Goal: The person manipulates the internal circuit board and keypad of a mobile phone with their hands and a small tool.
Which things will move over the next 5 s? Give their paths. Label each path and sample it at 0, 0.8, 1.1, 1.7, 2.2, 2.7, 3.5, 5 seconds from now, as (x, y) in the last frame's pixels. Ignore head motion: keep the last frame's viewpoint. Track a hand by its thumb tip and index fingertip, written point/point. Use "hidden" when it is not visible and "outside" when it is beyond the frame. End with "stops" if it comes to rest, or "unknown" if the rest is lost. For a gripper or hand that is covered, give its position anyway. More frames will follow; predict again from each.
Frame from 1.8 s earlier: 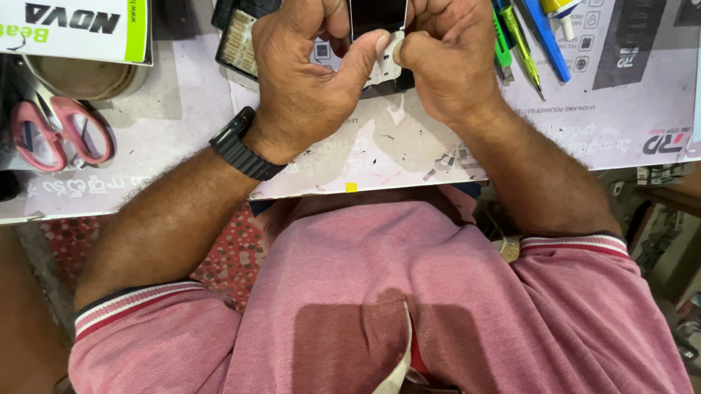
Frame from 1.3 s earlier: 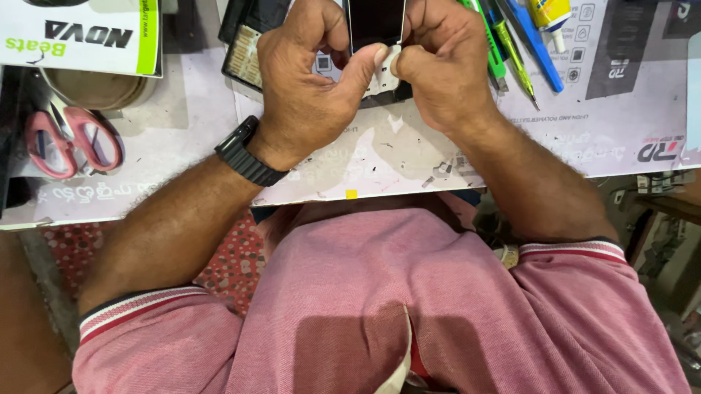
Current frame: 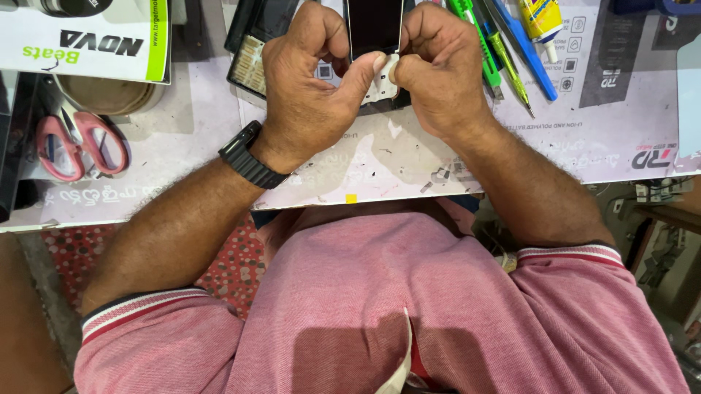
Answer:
phone circuit board with screen and keypad: (375, 50) (375, 51) (375, 52) (372, 46) (375, 46) (387, 31) (384, 27) (344, 20)
left hand: (384, 55)/(341, 53) (384, 53)/(343, 52) (384, 55)/(347, 51) (381, 45)/(346, 42) (383, 47)/(346, 44) (349, 23)/(350, 18) (368, 42)/(363, 19) (396, 31)/outside
right hand: (387, 58)/(387, 44) (375, 48)/(381, 45) (377, 50)/(380, 49) (385, 58)/(375, 45) (380, 50)/(376, 39) (406, 47)/(398, 35) (407, 46)/(399, 38) (382, 13)/outside

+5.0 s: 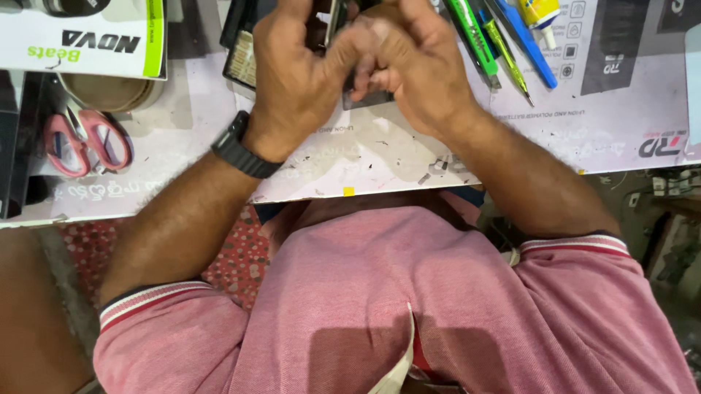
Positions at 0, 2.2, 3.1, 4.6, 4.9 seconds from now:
phone circuit board with screen and keypad: (331, 22) (292, 50) (299, 42) (308, 36) (312, 38)
black phone housing frame: (388, 95) (388, 95) (366, 40) (383, 32) (383, 32)
small metal shield cover: hidden hidden (285, 40) (289, 51) (292, 54)
left hand: (380, 30)/outside outside/(326, 22) outside/(322, 16) outside/(333, 12) outside/(337, 15)
right hand: (366, 13)/outside (424, 42)/(441, 41) (364, 57)/(378, 11) (376, 60)/(379, 54) (373, 61)/(380, 55)

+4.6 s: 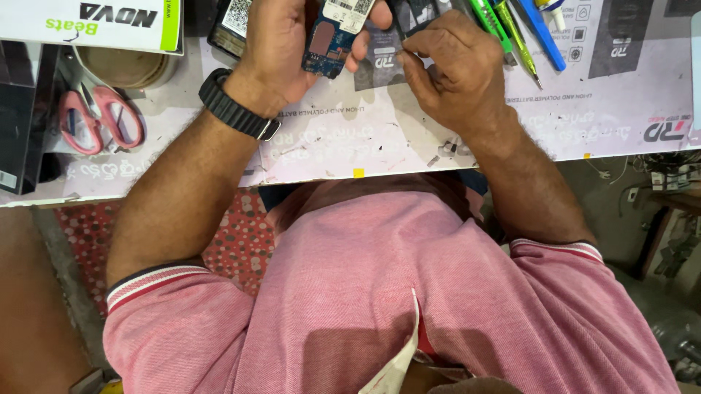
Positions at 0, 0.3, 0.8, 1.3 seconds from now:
phone circuit board with screen and keypad: (341, 24) (345, 26) (340, 32) (340, 40)
left hand: outside outside/(372, 4) outside/(369, 13) outside/(367, 21)
right hand: (406, 51)/(410, 45) (403, 52)/(412, 46) (420, 49)/(430, 46) unknown

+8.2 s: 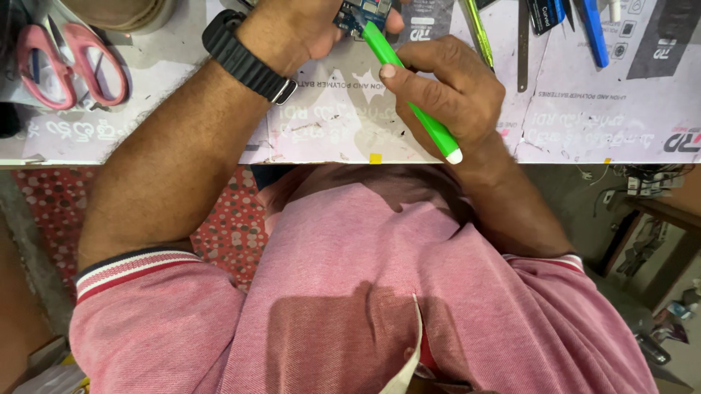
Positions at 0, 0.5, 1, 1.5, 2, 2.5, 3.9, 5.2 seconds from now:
phone circuit board with screen and keypad: hidden outside outside outside outside outside (368, 4) hidden
green utility knife: (410, 90) (414, 96) (436, 73) (450, 38) (448, 51) (455, 47) (475, 49) (575, 67)
small metal shield cover: hidden hidden outside outside outside outside outside (399, 27)
right hand: (392, 67)/(382, 68) (389, 92)/(395, 77) (410, 69)/(431, 43) (436, 37)/(431, 22) (422, 44)/(433, 21) (432, 43)/(442, 23) (457, 38)/(465, 6) (559, 8)/outside

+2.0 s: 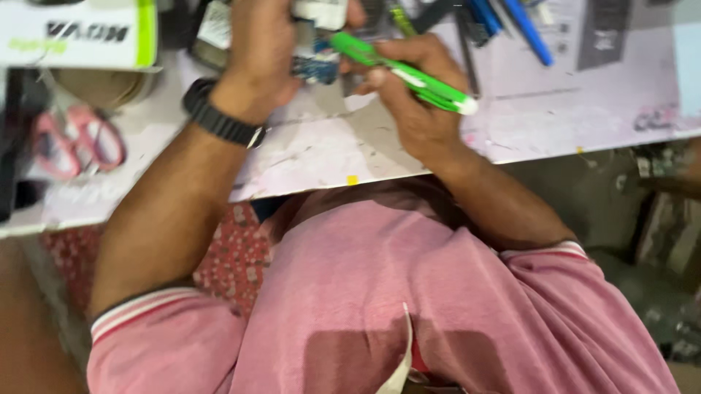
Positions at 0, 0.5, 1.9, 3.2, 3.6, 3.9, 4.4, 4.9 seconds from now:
phone circuit board with screen and keypad: (320, 27) (323, 37) (329, 41) hidden (322, 38) (327, 40) (327, 38) (327, 33)
green utility knife: (401, 72) (405, 68) (418, 69) (512, 70) (457, 59) (456, 58) (437, 66) (438, 62)
small metal shield cover: (303, 38) (310, 34) (313, 38) (358, 56) (358, 56) hidden hidden hidden
right hand: (375, 71)/(381, 48) (383, 68)/(389, 49) (398, 63)/(400, 33) (483, 21)/(501, 4) (425, 39)/(436, 7) (424, 38)/(436, 8) (419, 53)/(422, 32) (415, 48)/(418, 27)

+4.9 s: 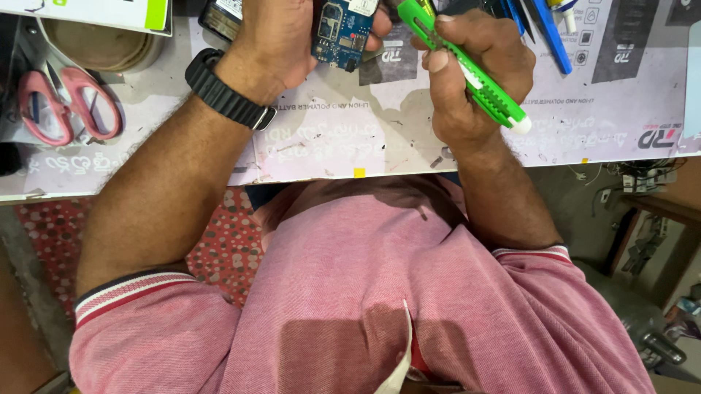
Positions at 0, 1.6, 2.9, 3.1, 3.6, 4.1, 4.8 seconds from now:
green utility knife: (462, 66) (439, 76) (378, 94) (378, 94) (384, 91) (392, 89) (375, 94)
right hand: (441, 49)/(447, 28) (424, 71)/(434, 54) (367, 96)/(360, 83) (365, 96)/(357, 83) (370, 88)/(365, 81) (380, 77)/(375, 76) (368, 92)/(360, 87)

